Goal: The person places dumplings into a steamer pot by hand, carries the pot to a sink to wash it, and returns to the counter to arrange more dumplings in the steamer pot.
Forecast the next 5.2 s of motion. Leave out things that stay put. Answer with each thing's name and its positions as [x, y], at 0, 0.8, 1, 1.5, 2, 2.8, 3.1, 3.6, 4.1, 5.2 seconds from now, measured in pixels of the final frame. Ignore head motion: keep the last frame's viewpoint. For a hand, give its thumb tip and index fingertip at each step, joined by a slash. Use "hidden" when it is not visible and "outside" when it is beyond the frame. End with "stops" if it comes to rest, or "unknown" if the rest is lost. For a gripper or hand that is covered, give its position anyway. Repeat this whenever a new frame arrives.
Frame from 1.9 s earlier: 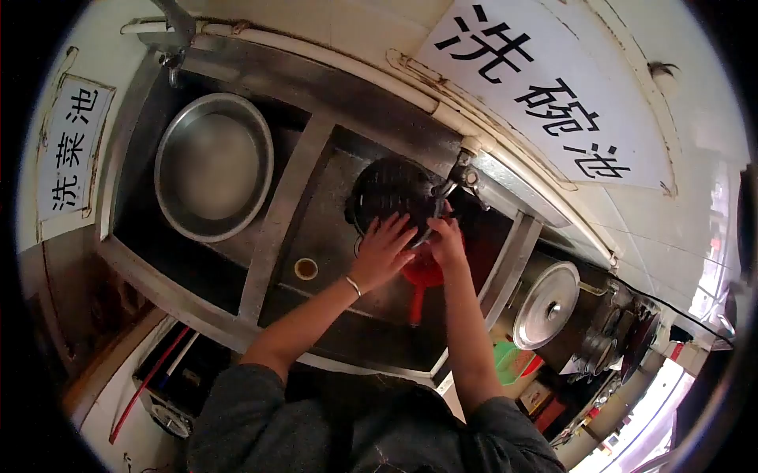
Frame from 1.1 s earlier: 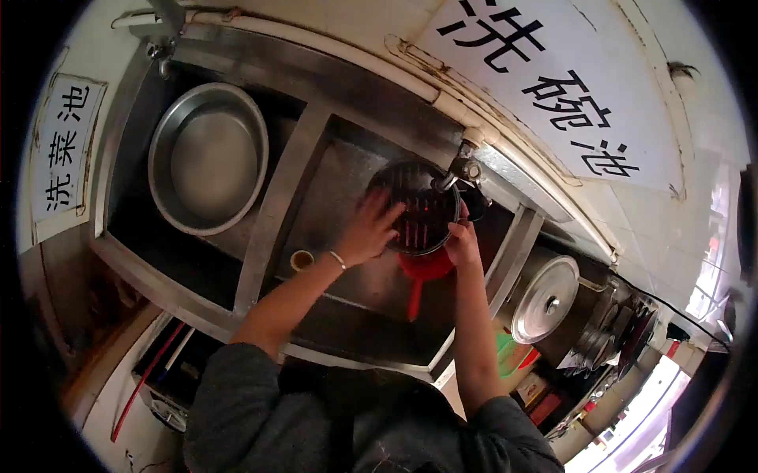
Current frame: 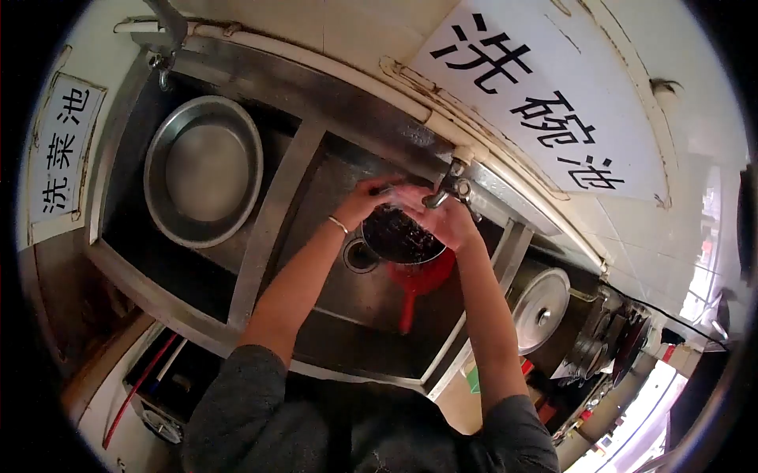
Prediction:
black slotted steamer tier: [403, 227] [388, 222] [384, 230] [332, 282] [348, 335] [382, 335] [406, 350] [519, 374] hidden outside
metal faucet handle: [468, 203] [466, 200] [447, 193] [447, 193] [447, 193] [447, 193] [447, 193] hidden hidden hidden
left hand: [394, 193]/[399, 182] [362, 196]/[359, 183] [363, 216]/[358, 198] [308, 301]/[317, 281] [329, 369]/[345, 361] [370, 367]/[401, 357] [404, 387]/[427, 374] [524, 385]/[518, 377] [528, 424]/[524, 422] outside
right hand: [433, 185]/[411, 191] [470, 222]/[476, 205] [417, 247]/[432, 221] [372, 358]/[388, 333] [404, 413]/[421, 395] [443, 441]/[465, 422] [478, 445]/[492, 433] [484, 465]/[485, 459] outside outside

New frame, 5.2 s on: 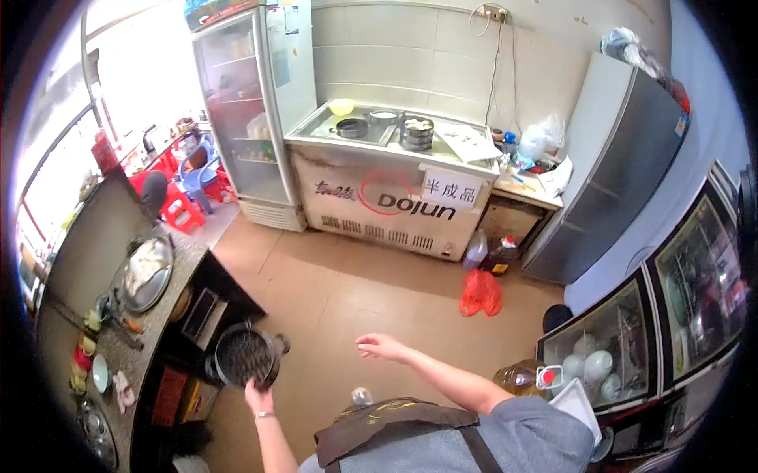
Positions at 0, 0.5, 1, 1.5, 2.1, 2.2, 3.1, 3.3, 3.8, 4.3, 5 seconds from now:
black slotted steamer tier: [246, 357] [406, 150] [415, 115] stops
white mesh steamer liner: [383, 115] [383, 115] [383, 115] [383, 115] [383, 115] [383, 115] [383, 114] [383, 115] [384, 116] [384, 116] [414, 116]
left hand: [252, 377]/[254, 369] [391, 158]/[390, 158] [405, 117]/[403, 120] [402, 108]/[397, 115] [402, 107]/[406, 114] [402, 107]/[406, 114] [382, 113]/[382, 113] [383, 114]/[383, 115] [387, 116]/[387, 117] [389, 114]/[388, 115] [414, 117]/[417, 118]
right hand: [360, 346]/[357, 343] [430, 162]/[426, 167] [433, 123]/[429, 127] [431, 124]/[428, 126] [427, 121]/[424, 124] [427, 122]/[424, 125] [432, 122]/[432, 127] [432, 124]/[433, 129] [434, 126]/[436, 131] [433, 125]/[434, 129] [435, 122]/[438, 124]

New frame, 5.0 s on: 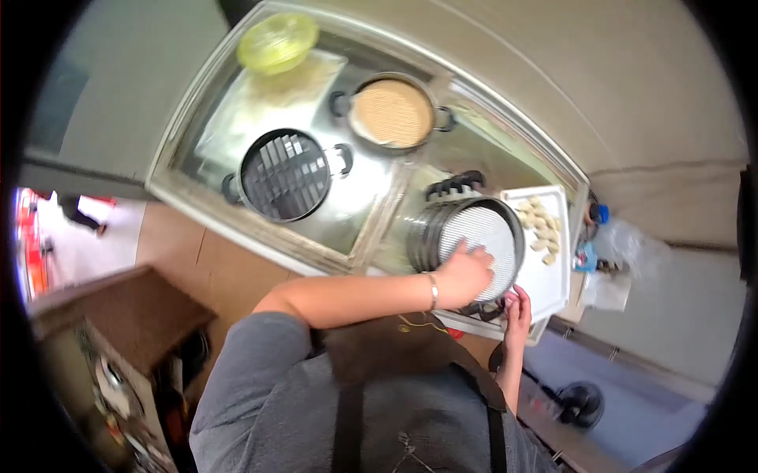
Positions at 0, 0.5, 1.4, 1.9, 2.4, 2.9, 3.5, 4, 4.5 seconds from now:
pleated dumpling: hidden [568, 255] [554, 247] [503, 263] [507, 258] [499, 253] [500, 251] [497, 249] [493, 248]
left hand: [471, 289]/[479, 277] [470, 277]/[490, 266] [494, 265]/[508, 243] [492, 262]/[501, 234] [491, 252]/[502, 241] [480, 250]/[488, 243] [482, 260]/[494, 252] [489, 264]/[489, 261] [508, 257]/[512, 234]
right hand: [512, 301]/[516, 287] [530, 292]/[535, 283] [548, 251]/[558, 245] [488, 268]/[489, 244] [499, 265]/[506, 244] [494, 263]/[506, 242] [498, 262]/[510, 240] [539, 240]/[552, 233] [566, 225]/[579, 217]

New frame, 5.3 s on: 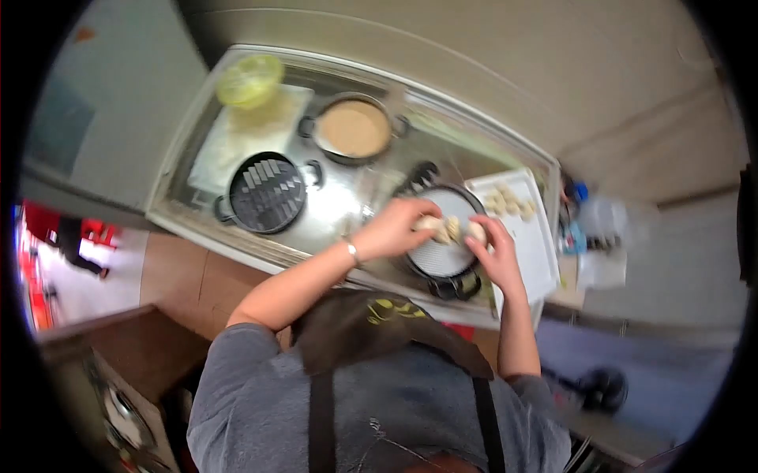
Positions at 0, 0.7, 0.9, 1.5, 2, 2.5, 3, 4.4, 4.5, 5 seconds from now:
pleated dumpling: [429, 223] [431, 252] [436, 253] stops
pleated dumpling: [476, 233] [452, 256] stops
pleated dumpling: hidden hidden hidden hidden hidden hidden [447, 207] [420, 233] hidden hidden
left hand: [428, 235]/[435, 215] [434, 267]/[436, 243] [441, 268]/[442, 243] [444, 249]/[439, 227] [447, 232]/[439, 215] unknown
right hand: [469, 240]/[474, 220] [453, 267]/[460, 247] [465, 260]/[472, 240] [520, 219]/[534, 200] [520, 221]/[525, 207] unknown

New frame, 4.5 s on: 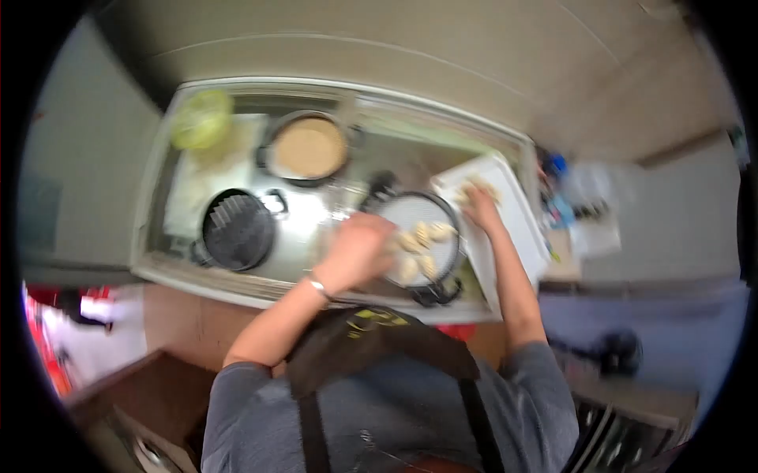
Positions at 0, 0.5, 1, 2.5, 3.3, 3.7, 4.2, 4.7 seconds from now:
black slotted steamer tier: [238, 229] [238, 229] [238, 229] [238, 229] [232, 231] [276, 214] [421, 245] [420, 236]
pleated dumpling: hidden hidden [423, 216] [395, 227] [387, 224] [387, 224] hidden hidden
pleated dumpling: hidden hidden [451, 208] [414, 206] [411, 207] [411, 207] hidden hidden
left hand: [389, 262]/[392, 232] [389, 247]/[383, 221] [420, 239]/[419, 202] [391, 226]/[394, 217] [199, 245]/[195, 244] [219, 207]/[218, 202] [409, 191]/[404, 183] [409, 172]/[406, 171]
right hand: [467, 206]/[470, 186] [474, 195]/[472, 190] [465, 203]/[442, 197] [416, 218]/[426, 208] [439, 215]/[441, 201] [442, 231]/[436, 212] [469, 285]/[457, 293] [463, 282]/[450, 288]

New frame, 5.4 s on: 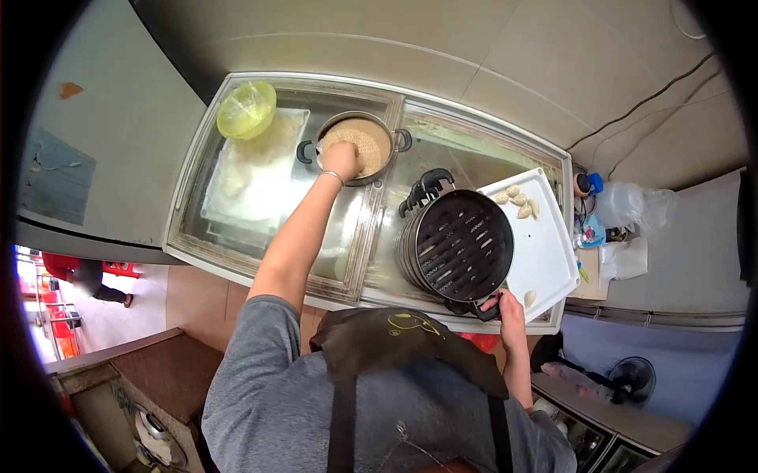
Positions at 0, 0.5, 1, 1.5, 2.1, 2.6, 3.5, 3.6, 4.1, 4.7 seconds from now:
tan mesh steamer liner: [358, 147] [420, 114] [466, 246] [459, 249] stops
pleated dumpling: [525, 212] [525, 212] [525, 212] [525, 212] [532, 203] [470, 250] [463, 249] [462, 250] [455, 249] [455, 249]
pleated dumpling: [534, 208] [534, 208] [534, 208] [536, 207] [537, 190] [479, 235] [476, 248] stops
left hand: [360, 157]/[358, 152] [414, 136]/[411, 129] [463, 274]/[467, 258] [462, 259]/[468, 235] [450, 232]/[452, 210] [455, 280]/[452, 261] [461, 270]/[459, 242] [460, 270]/[457, 242] [443, 216]/[435, 186] [437, 219]/[435, 197]
right hand: [505, 294]/[489, 293] [505, 292]/[493, 288] [527, 288]/[511, 284] [524, 211]/[546, 200] [526, 213]/[535, 184] [475, 253]/[479, 225] [479, 261]/[484, 239] [478, 261]/[483, 239] [489, 241]/[509, 215] [496, 236]/[510, 215]

